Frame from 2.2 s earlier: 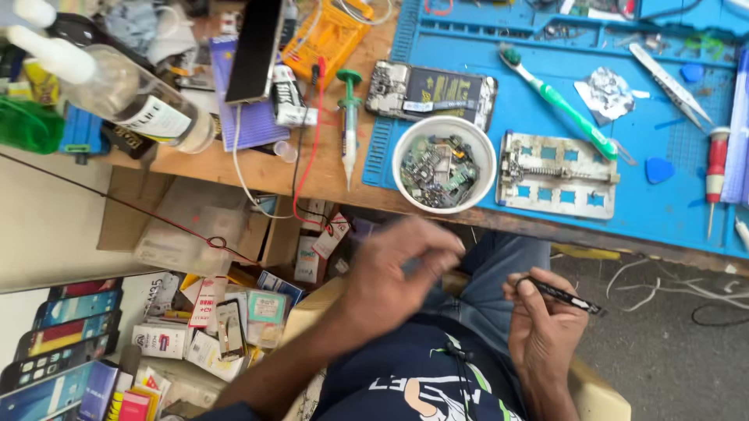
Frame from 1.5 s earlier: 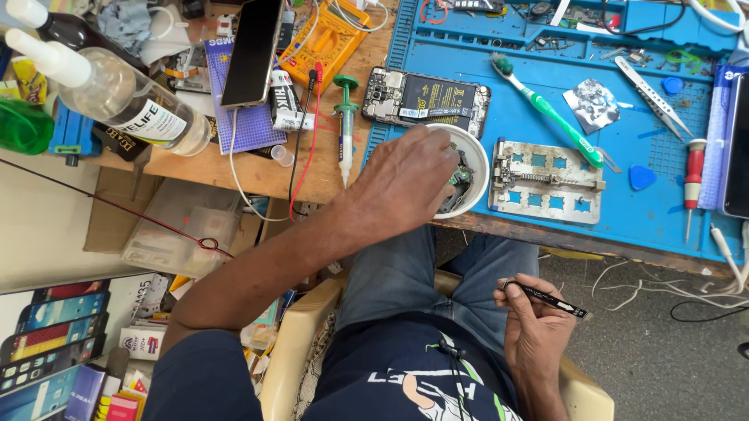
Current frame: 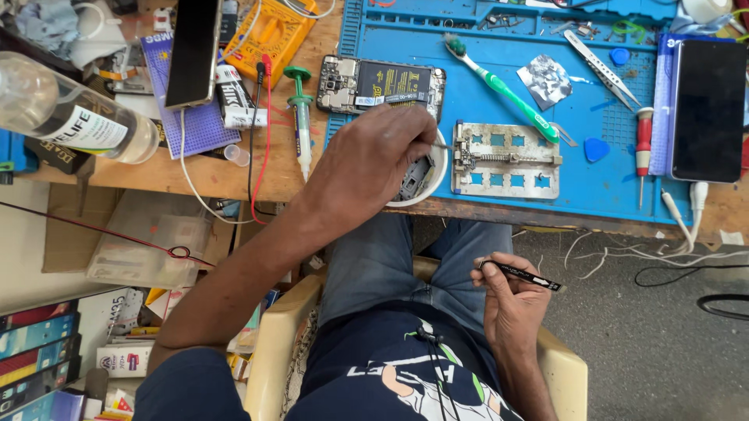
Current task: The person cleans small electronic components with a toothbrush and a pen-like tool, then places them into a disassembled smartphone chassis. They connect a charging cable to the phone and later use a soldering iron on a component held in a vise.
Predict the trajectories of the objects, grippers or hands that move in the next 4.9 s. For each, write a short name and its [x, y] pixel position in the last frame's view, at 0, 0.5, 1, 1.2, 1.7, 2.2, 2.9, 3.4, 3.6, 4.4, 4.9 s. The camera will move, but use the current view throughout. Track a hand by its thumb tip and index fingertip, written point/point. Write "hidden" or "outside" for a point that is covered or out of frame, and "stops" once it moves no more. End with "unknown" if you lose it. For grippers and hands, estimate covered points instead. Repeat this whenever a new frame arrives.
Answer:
black flex ribbon cable: [522, 275] [563, 292] [510, 272] [503, 270] [498, 271] [493, 265] [489, 260] [487, 257] [486, 258] [483, 244] [483, 247]
small circuit board: [440, 145] [461, 264] [454, 263] [453, 265] [452, 266] [450, 263] [445, 261] stops
left hand: [428, 153]/[425, 141] [459, 254]/[468, 249] [454, 257]/[457, 246] [454, 258]/[457, 249] [454, 264]/[455, 253] [450, 260]/[453, 251] [446, 259]/[449, 248] [440, 259]/[444, 247] [441, 261]/[445, 250] [428, 246]/[449, 249] [422, 243]/[448, 250]
right hand: [491, 270]/[495, 258] [510, 275]/[518, 264] [477, 269]/[485, 257] [473, 270]/[480, 257] [466, 271]/[474, 259] [459, 268]/[469, 250] [455, 267]/[469, 240] [460, 266]/[459, 261] [457, 267]/[456, 263] [477, 258]/[498, 234] [466, 262]/[488, 236]

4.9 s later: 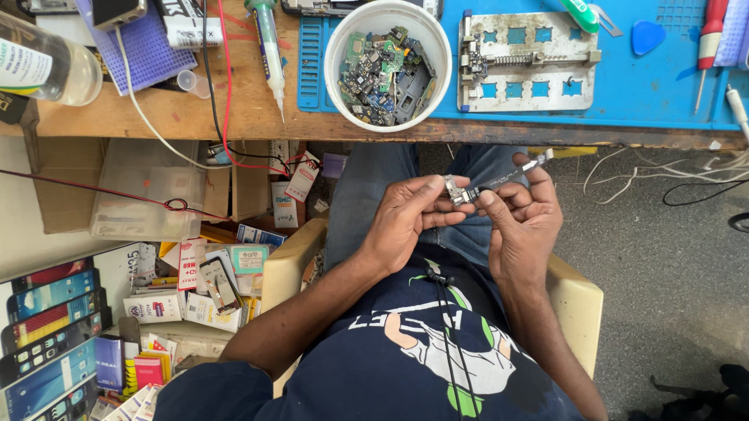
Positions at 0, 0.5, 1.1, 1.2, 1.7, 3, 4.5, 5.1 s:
black flex ribbon cable: [508, 177] [512, 226] [514, 177] [513, 171] [566, 166] [525, 130] [521, 130] [392, 60]
small circuit board: [456, 192] [451, 200] [456, 194] [457, 190] [496, 186] [491, 184] [496, 167] [412, 96]
white plastic tub of circuit parts: [387, 67] [387, 67] [387, 67] [387, 67] [387, 67] [387, 67] outside outside
left hand: [432, 177]/[465, 184] [442, 190]/[458, 177] [449, 196]/[457, 189] [453, 193]/[461, 187] [451, 182]/[467, 149] [471, 192]/[478, 171] outside [378, 75]/[419, 60]
right hand: [486, 196]/[514, 163] [477, 210]/[486, 206] [485, 193]/[495, 174] [476, 197]/[494, 168] [515, 186]/[531, 157] [511, 194]/[542, 154] [513, 177]/[541, 145] [492, 24]/outside

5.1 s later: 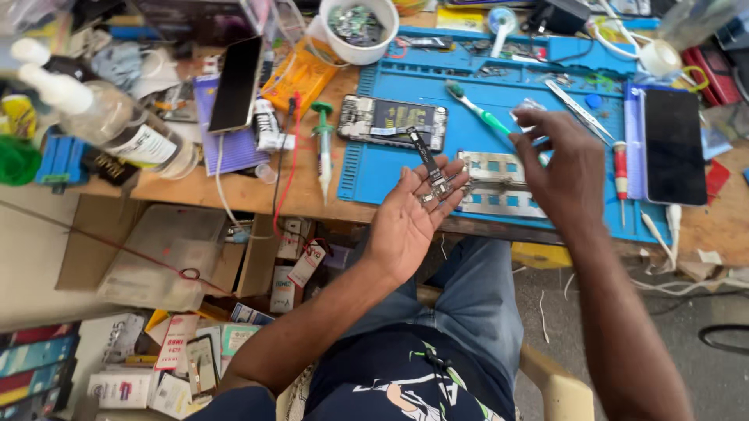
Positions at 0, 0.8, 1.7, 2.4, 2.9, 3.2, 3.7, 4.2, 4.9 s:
black flex ribbon cable: [425, 156] [425, 144] [428, 144] [448, 113] stops
small circuit board: [435, 193] [432, 185] [429, 183] [425, 186] [404, 184] stops
green and white toothbrush: [486, 116] [486, 116] [486, 116] [486, 116] [486, 116] [489, 105] [432, 197] [421, 219] [420, 219]
left hand: [405, 170]/[442, 163] [436, 195]/[437, 150] [431, 192]/[442, 154] [411, 188]/[423, 153] [363, 170]/[402, 142] [355, 172]/[393, 142] [348, 175]/[387, 140] stops
right hand: [510, 141]/[513, 122] [441, 185]/[440, 168] [449, 200]/[432, 178] [500, 100]/[502, 75] [512, 109]/[515, 91] [511, 108]/[517, 98] [466, 219]/[451, 190] [466, 230]/[434, 196] [462, 242]/[437, 212]

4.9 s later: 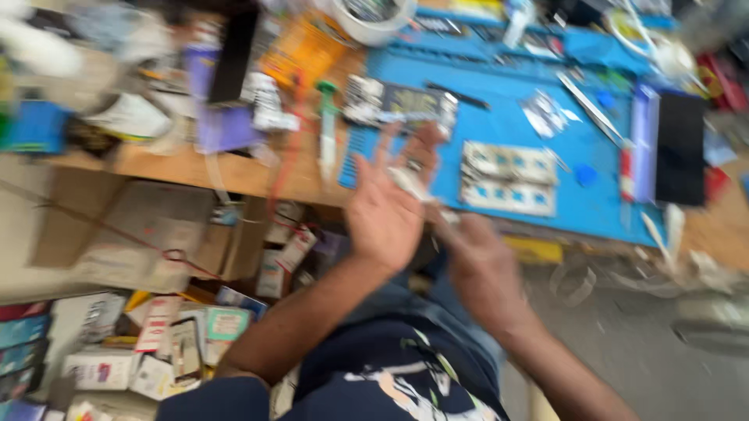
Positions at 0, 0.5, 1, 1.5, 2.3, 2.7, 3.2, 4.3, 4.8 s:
small circuit board: [413, 167] [411, 192] [428, 224] [401, 223] [404, 233] [399, 230] [399, 223] [404, 213] [417, 223]
green and white toothbrush: [439, 208] [461, 212] [449, 257] [469, 237] [436, 255] [432, 257] [427, 244] [567, 118] [567, 118]
left hand: [350, 152]/[399, 116] [402, 182]/[394, 145] [382, 200]/[424, 165] [367, 187]/[417, 172] [393, 196]/[411, 179] [375, 191]/[436, 168] [385, 179]/[440, 160] [387, 176]/[441, 153] [402, 189]/[461, 183]
right hand: [471, 236]/[448, 202] [447, 225]/[453, 205] [431, 242]/[440, 228] [476, 253]/[473, 220] [453, 281]/[449, 246] [456, 276]/[445, 246] [452, 274]/[435, 240] [434, 240]/[435, 217] [421, 252]/[423, 201]

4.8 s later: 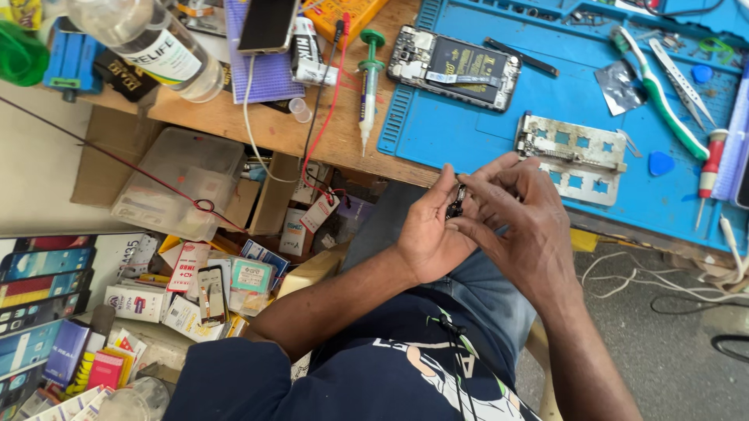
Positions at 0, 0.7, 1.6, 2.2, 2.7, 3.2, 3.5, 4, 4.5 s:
small circuit board: [456, 201] [486, 210] [483, 201] [469, 163] [480, 150] [481, 140] [473, 136] [467, 136] [456, 134]
green and white toothbrush: [660, 96] [660, 96] [660, 96] [671, 75] [700, 73] [551, 199] [519, 193] [521, 185] [609, 216]
left hand: [446, 161]/[513, 161] [480, 225]/[481, 199] [476, 205]/[481, 186] [470, 173]/[479, 149] [480, 145]/[489, 132] [468, 134]/[484, 118] [464, 134]/[481, 120] [455, 131]/[472, 116] [443, 130]/[457, 115]
right hand: [457, 232]/[468, 177] [508, 209]/[499, 219] [500, 211]/[508, 198] [646, 117]/[659, 105] [694, 99]/[701, 88] [538, 228]/[534, 189] [517, 229]/[513, 182] [514, 226]/[509, 178] [561, 238]/[554, 201]

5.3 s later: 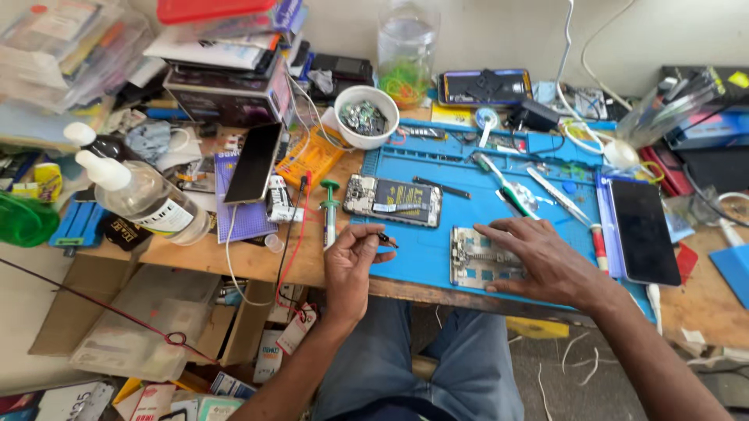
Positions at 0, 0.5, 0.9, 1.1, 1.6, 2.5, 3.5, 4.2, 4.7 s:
small circuit board: [385, 240] [386, 235] [380, 228] [377, 226] [441, 228] [514, 246] [487, 245] stops
metal circuit board vise: [489, 258] [494, 204] [426, 132] [425, 133] [432, 135] stops
opened smartphone chassis: [393, 200] [393, 200] [393, 200] [393, 200] [393, 200] [434, 249] stops
left hand: [377, 236]/[384, 228] [373, 233]/[378, 228] [367, 234]/[367, 231] [365, 232]/[366, 231] [402, 240]/[395, 211] [431, 279]/[438, 220] [462, 205]/[458, 200] [460, 212]/[455, 207] [466, 250]/[462, 208]
right hand: [493, 292]/[477, 223] [486, 181]/[478, 174] [423, 110]/[420, 94] [424, 109]/[422, 91] [455, 231]/[453, 221] [532, 244]/[533, 234] [492, 257]/[493, 246] [488, 252]/[491, 237] [492, 250]/[493, 235]

